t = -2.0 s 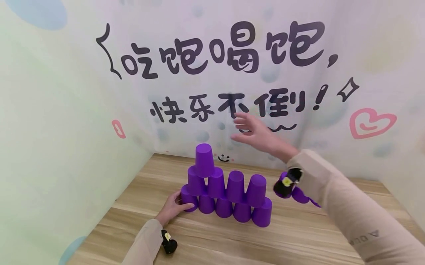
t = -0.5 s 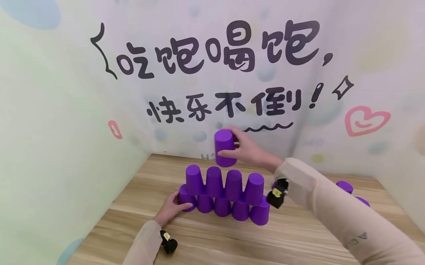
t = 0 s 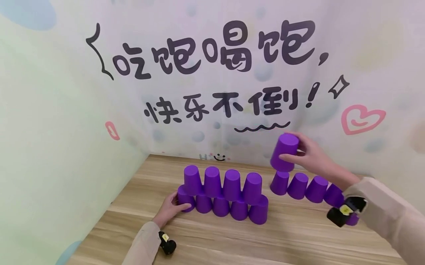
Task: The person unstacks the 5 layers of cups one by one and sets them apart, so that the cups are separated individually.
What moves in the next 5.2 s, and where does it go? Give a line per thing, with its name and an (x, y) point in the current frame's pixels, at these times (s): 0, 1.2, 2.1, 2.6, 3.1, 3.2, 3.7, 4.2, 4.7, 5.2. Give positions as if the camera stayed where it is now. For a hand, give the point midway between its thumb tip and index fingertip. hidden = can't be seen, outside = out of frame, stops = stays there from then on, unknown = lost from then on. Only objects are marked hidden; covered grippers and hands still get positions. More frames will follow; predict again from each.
purple plastic cup: (285, 152) (331, 204) (329, 204) (331, 204) stops
right hand: (281, 145) (327, 195) (327, 198) (327, 198) (329, 197) (329, 197) (332, 191) (323, 157) (272, 157) (250, 178)

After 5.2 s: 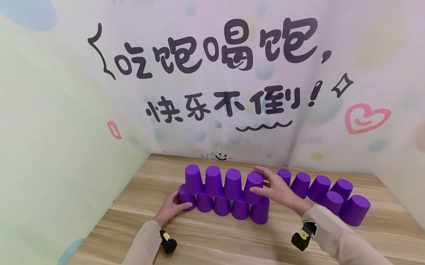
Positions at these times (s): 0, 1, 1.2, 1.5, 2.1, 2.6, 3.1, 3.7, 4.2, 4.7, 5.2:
purple plastic cup: (253, 188) (285, 173) (300, 178) (306, 191) (307, 201) stops
right hand: (251, 177) (283, 164) (297, 168) (304, 181) (305, 192) (307, 194) (306, 191) (308, 177) (276, 152) (236, 165) (230, 175)

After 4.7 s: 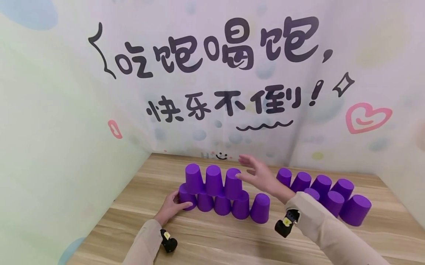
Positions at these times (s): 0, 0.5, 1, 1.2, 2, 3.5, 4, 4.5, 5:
purple plastic cup: (233, 184) (233, 184) (242, 174) (251, 168) (284, 183) (285, 199) stops
right hand: (237, 165) (231, 175) (240, 165) (251, 160) (283, 174) (285, 191) (286, 190) (277, 165) (233, 156)

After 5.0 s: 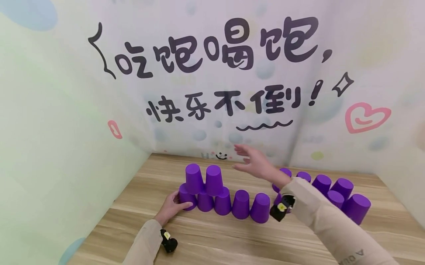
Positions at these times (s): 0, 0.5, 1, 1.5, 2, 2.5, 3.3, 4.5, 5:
purple plastic cup: (214, 180) (214, 180) (217, 178) (241, 162) (293, 160) (356, 186) (375, 231) stops
right hand: (233, 155) (211, 170) (214, 169) (240, 154) (293, 151) (359, 177) (378, 222) (372, 224) (373, 224)

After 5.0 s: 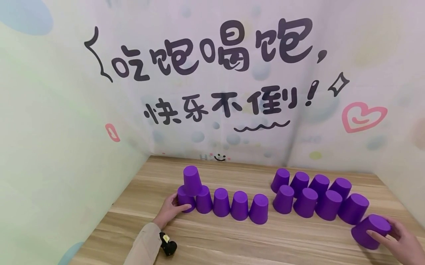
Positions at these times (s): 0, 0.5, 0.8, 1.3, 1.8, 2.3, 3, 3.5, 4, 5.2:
purple plastic cup: (192, 180) (192, 180) (192, 180) (192, 180) (192, 180) (192, 180) (192, 180) (196, 165) (216, 138) (331, 183)
right hand: (372, 224) (378, 220) (400, 202) (354, 156) (270, 143) (209, 151) (188, 172) (193, 158) (215, 129) (331, 175)

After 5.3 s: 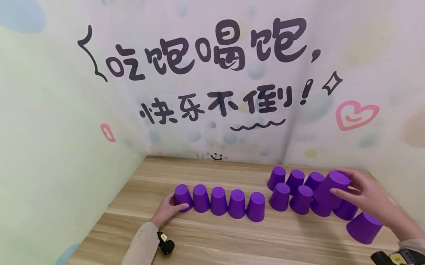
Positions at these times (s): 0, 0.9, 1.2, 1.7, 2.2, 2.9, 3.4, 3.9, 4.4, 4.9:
purple plastic cup: (331, 189) (340, 225) (339, 225) (339, 224) (338, 224) (334, 223) stops
purple plastic cup: (256, 207) (256, 207) (256, 207) (256, 207) (256, 207) (256, 207) (256, 207) (254, 207) (256, 207) (281, 210)
right hand: (332, 181) (338, 216) (339, 217) (339, 217) (338, 216) (333, 182) (283, 177) (252, 196) (253, 198) (279, 200)

